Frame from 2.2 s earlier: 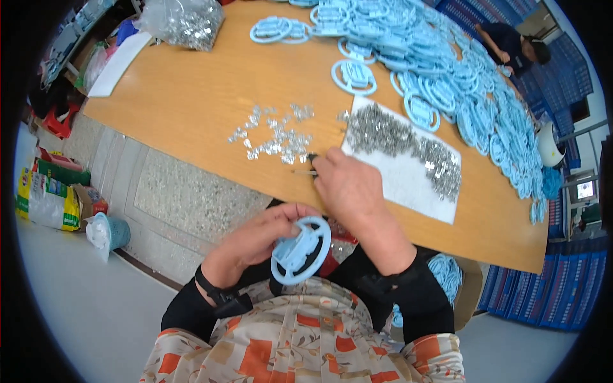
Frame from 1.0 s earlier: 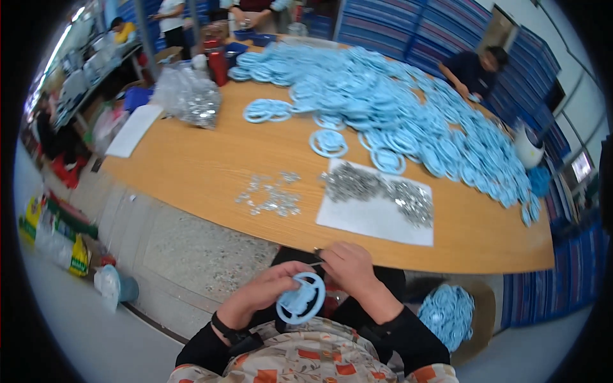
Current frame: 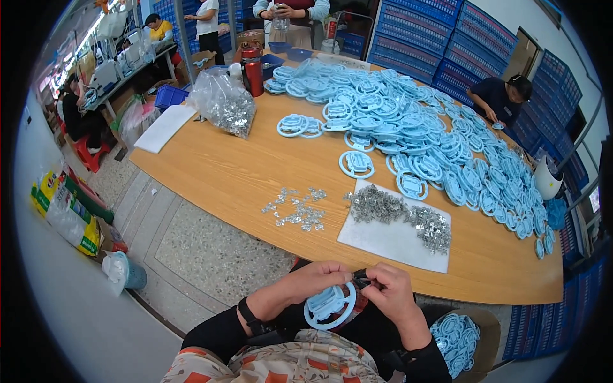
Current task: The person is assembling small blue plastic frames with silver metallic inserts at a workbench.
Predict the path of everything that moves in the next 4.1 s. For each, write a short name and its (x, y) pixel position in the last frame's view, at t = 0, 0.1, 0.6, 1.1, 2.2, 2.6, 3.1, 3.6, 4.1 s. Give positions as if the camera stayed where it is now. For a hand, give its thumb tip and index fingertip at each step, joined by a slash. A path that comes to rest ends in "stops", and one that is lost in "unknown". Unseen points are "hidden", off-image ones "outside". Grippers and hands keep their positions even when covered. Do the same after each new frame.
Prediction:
light blue plastic wheel-shaped frame: (329, 304) (333, 303) (350, 277) (361, 271) (358, 263) stops
small thin screwdriver: (367, 280) (372, 281) (406, 257) (404, 255) (367, 255) (388, 253) hidden hidden hidden
small silver metal insert: hidden (357, 276) (383, 260) (381, 259) hidden hidden hidden hidden hidden
left hand: (349, 276)/(352, 283) (351, 278)/(354, 282) (348, 254)/(357, 252) (352, 248)/(363, 243) (356, 243)/(362, 243) stops
right hand: (364, 287)/(367, 278) (366, 288)/(368, 277) (388, 268)/(386, 260) (388, 267)/(384, 259) (372, 260)/(375, 254) (387, 270)/(389, 252) (387, 270)/(381, 257) (384, 268)/(380, 257) (387, 256)/(382, 254)

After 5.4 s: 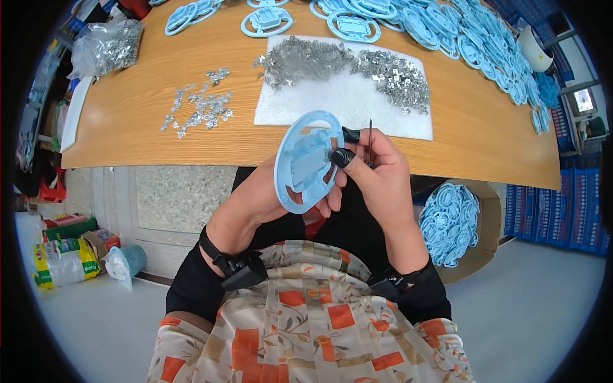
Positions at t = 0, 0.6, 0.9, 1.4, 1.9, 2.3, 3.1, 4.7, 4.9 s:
light blue plastic wheel-shaped frame: (309, 161) (328, 150) (381, 153) (340, 179) (344, 187) (331, 173) (316, 141) stops
small thin screwdriver: (370, 148) (412, 159) (433, 164) (439, 114) (440, 113) (390, 118) (383, 128) hidden hidden
small silver metal insert: hidden hidden hidden hidden (414, 117) (360, 130) (350, 130) hidden hidden
left hand: (319, 153)/(345, 150) (337, 144)/(362, 139) (347, 153)/(350, 110) (341, 159)/(343, 155) (356, 153)/(356, 151) (349, 139)/(344, 136) (310, 109)/(318, 107) (306, 111)/(309, 111) (305, 110)/(305, 109)
right hand: (341, 161)/(339, 144) (338, 215)/(347, 184) (405, 181)/(404, 164) (434, 123)/(437, 113) (421, 121)/(422, 113) (376, 135)/(377, 127) (367, 145)/(366, 132) (357, 149)/(347, 133) (362, 149)/(348, 134)

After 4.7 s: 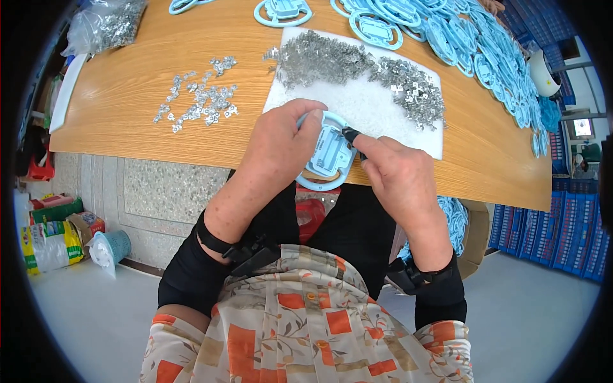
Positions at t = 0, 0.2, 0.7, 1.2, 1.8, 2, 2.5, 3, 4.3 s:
light blue plastic wheel-shaped frame: (325, 150) (322, 151) (321, 151) (322, 152) (349, 184) (322, 172) (321, 173) (354, 216) hidden
small thin screwdriver: hidden hidden (361, 142) (403, 137) (417, 150) (416, 157) (415, 172) (414, 187) hidden
left hand: (317, 116)/(319, 114) (315, 115)/(315, 112) (317, 115)/(316, 112) (314, 116)/(319, 111) (335, 163)/(347, 138) (325, 148)/(352, 154) (342, 171)/(360, 146) (370, 229)/(393, 228) (290, 17)/(277, 2)
right hand: (366, 163)/(359, 145) (372, 164)/(360, 147) (365, 161)/(363, 150) (404, 156)/(407, 136) (389, 165)/(372, 159) (389, 177)/(377, 155) (353, 219)/(365, 190) (396, 197)/(387, 183) (465, 166)/(462, 148)

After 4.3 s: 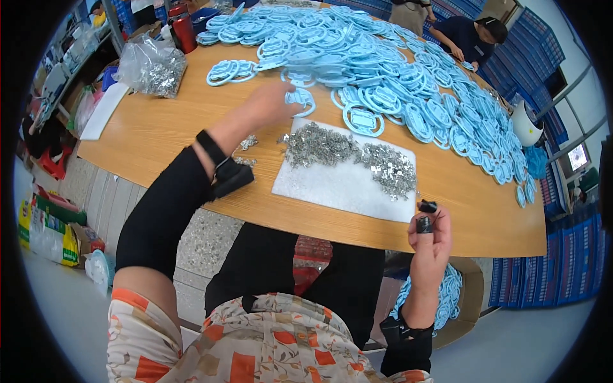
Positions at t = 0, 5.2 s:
light blue plastic wheel-shaped frame: (298, 101) (268, 231)
left hand: (302, 109)/(293, 94) (263, 252)/(253, 213)

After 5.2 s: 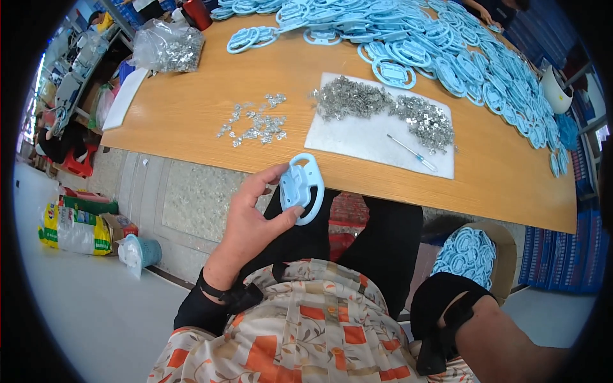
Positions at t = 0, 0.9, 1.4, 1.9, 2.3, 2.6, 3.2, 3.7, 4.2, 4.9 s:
light blue plastic wheel-shaped frame: (301, 189) (308, 189) (321, 187) (331, 176) (343, 181) (346, 166) stops
small thin screwdriver: (413, 153) (413, 153) (413, 153) (413, 153) (413, 153) (403, 143) (408, 110) (384, 118) (382, 121) (375, 119)
left hand: (295, 212)/(283, 170) (302, 212)/(292, 169) (313, 211)/(304, 164) (320, 199)/(323, 142) (339, 164)/(336, 138) (336, 138)/(347, 135) (338, 135)/(345, 136) (342, 140)/(348, 138) (353, 136)/(357, 135) (353, 136)/(354, 137)

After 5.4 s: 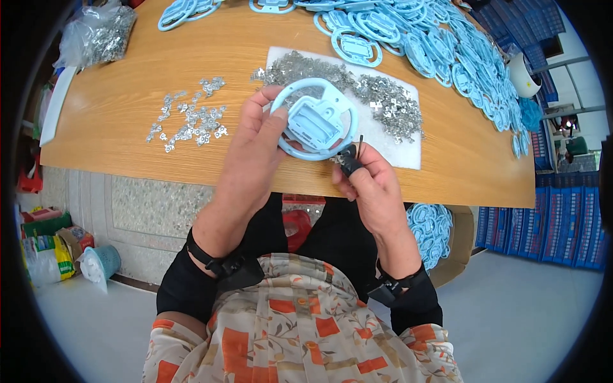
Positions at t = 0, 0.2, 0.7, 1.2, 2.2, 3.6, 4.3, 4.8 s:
light blue plastic wheel-shaped frame: (313, 119) (325, 135) (325, 150) (325, 151) (325, 153) (256, 220) (246, 213) (270, 195)
small thin screwdriver: (359, 150) (377, 151) (361, 143) (347, 135) (377, 147) (258, 145) (243, 114) (292, 124)
small silver metal insert: (336, 160) (349, 159) (356, 146) hidden hidden hidden hidden hidden
small silver metal insert: hidden hidden hidden hidden hidden hidden (237, 121) (276, 135)
left hand: (283, 107)/(288, 89) (291, 117)/(292, 99) (330, 145)/(328, 127) (330, 145)/(326, 129) (327, 142)/(328, 123) (242, 201)/(258, 174) (222, 161)/(248, 159) (263, 141)/(272, 144)
right hand: (353, 163)/(340, 149) (363, 168)/(350, 152) (367, 160)/(369, 143) (351, 157)/(357, 140) (364, 150)/(356, 146) (269, 145)/(260, 132) (255, 121)/(247, 119) (287, 138)/(284, 132)

